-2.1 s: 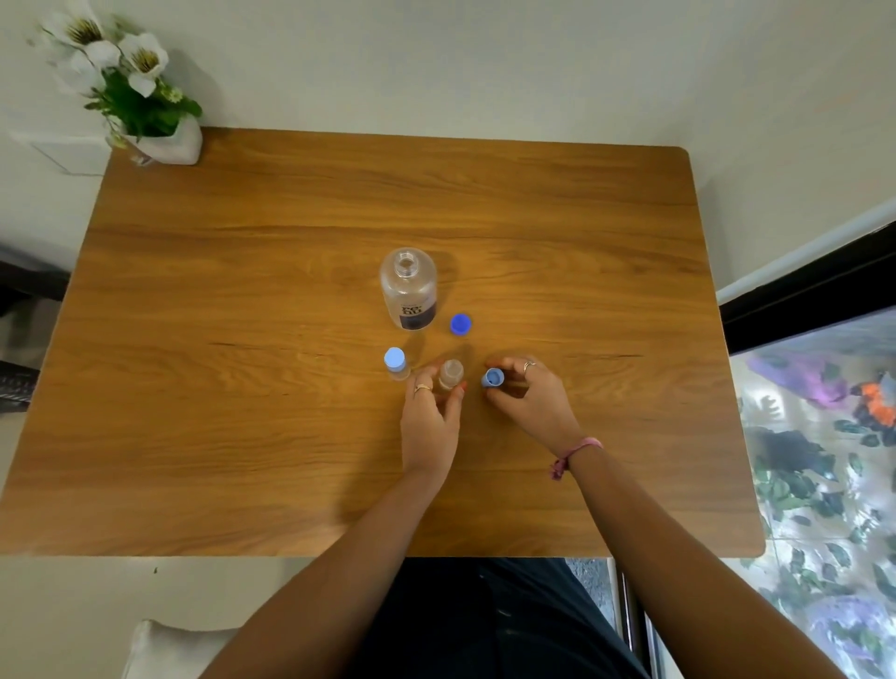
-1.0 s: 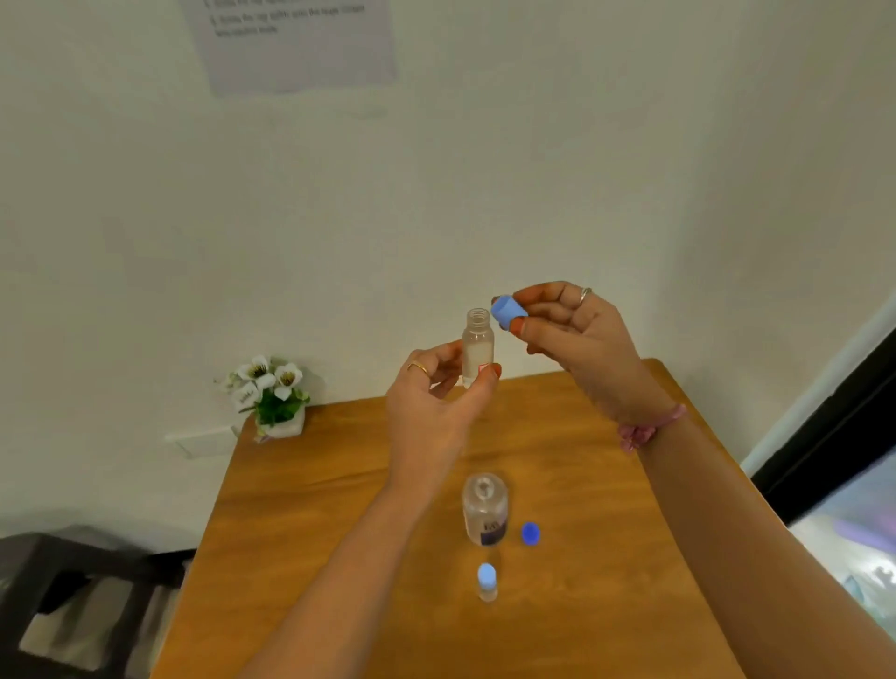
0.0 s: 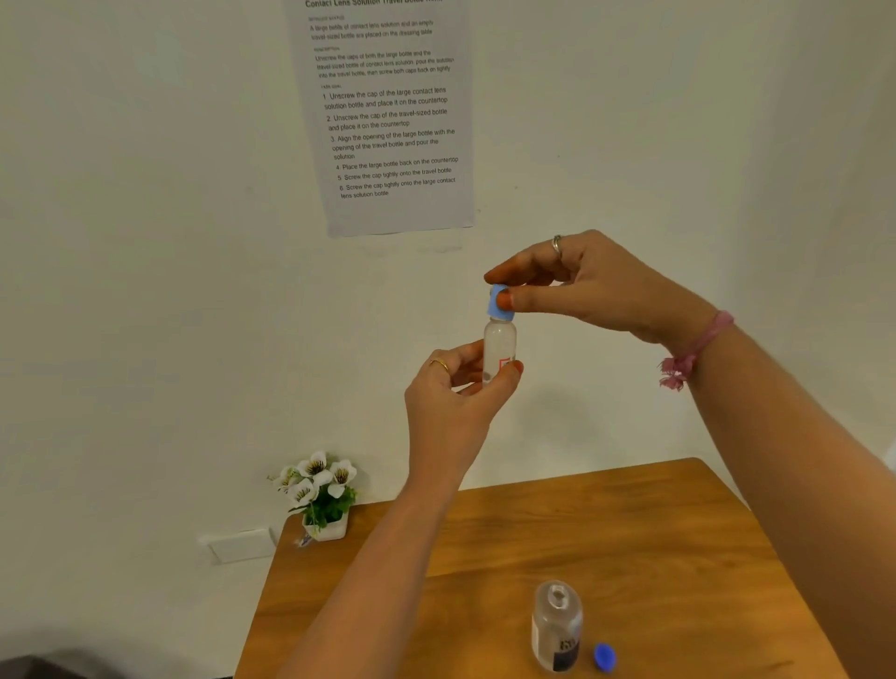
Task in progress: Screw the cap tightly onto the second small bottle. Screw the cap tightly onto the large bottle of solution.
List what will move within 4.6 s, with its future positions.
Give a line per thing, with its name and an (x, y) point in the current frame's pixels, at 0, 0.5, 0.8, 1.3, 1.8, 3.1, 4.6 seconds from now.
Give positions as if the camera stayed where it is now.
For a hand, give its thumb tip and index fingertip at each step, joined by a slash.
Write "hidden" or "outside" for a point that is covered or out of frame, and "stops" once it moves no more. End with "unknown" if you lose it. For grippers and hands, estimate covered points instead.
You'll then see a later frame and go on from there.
small clear bottle: (500, 350) (487, 359) (482, 363) (480, 366) (489, 373) (575, 489) outside
light blue small cap: (500, 302) (486, 317) (482, 321) (482, 326) (494, 331) (583, 455) outside
left hand: (514, 360)/(491, 339) (505, 366)/(481, 347) (501, 368)/(478, 351) (501, 373)/(478, 356) (510, 377)/(485, 360) (518, 496)/(492, 454) (557, 657)/(518, 595)
right hand: (501, 294)/(485, 277) (481, 311)/(481, 297) (470, 320)/(470, 291) (478, 339)/(468, 296) (485, 354)/(473, 305) (568, 460)/(559, 430) outside/(600, 674)

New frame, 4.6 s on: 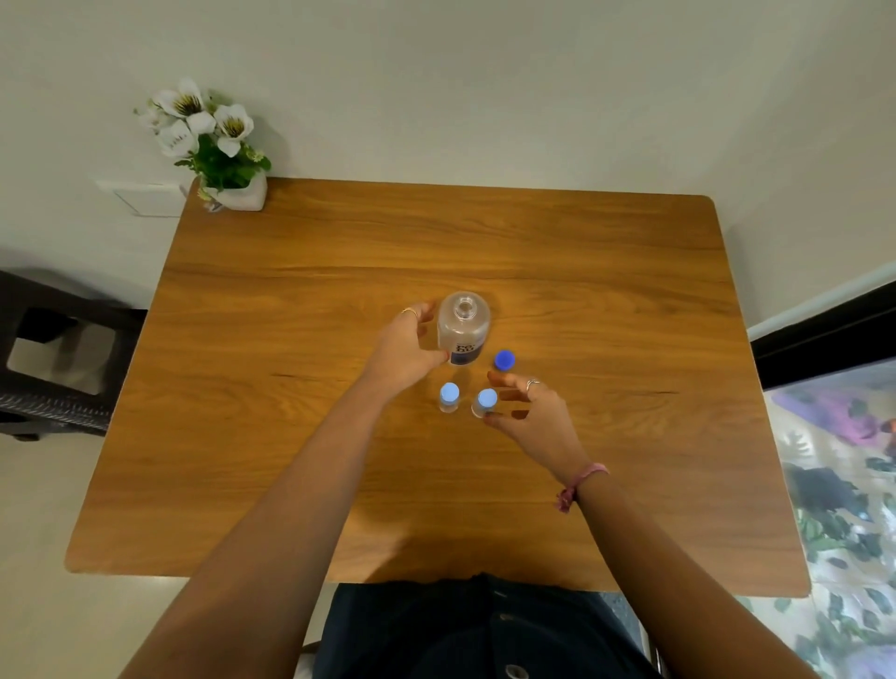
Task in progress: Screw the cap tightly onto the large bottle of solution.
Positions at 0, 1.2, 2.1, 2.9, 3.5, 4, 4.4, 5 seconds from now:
large clear solution bottle: (463, 329) (457, 261) outside hidden hidden outside outside outside
dark blue cap: (504, 360) (524, 297) hidden hidden hidden hidden outside outside
left hand: (451, 357)/(431, 299) (485, 297)/(458, 236) outside outside outside outside outside outside
right hand: (485, 417)/(488, 376) (508, 305)/(519, 279) unknown

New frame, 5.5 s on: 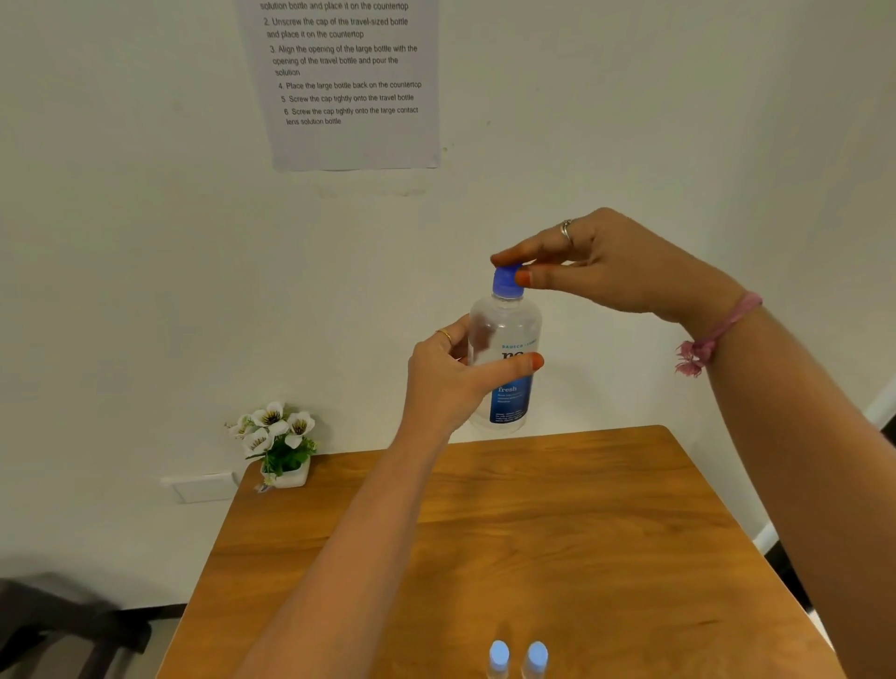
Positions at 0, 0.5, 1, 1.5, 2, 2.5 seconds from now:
large clear solution bottle: (504, 361) (516, 376) (521, 390) (519, 473) (516, 562) (513, 591)
dark blue cap: (508, 280) (520, 298) (527, 312) (524, 413) (517, 527) (515, 564)
left hand: (530, 352)/(491, 312) (541, 371)/(506, 332) (546, 384)/(510, 345) (546, 483)/(507, 432) (537, 592)/(508, 537) (532, 630)/(507, 571)
right hand: (517, 272)/(491, 254) (517, 290)/(495, 275) (519, 316)/(502, 293) (515, 443)/(508, 394) (513, 559)/(519, 514) (511, 596)/(518, 551)

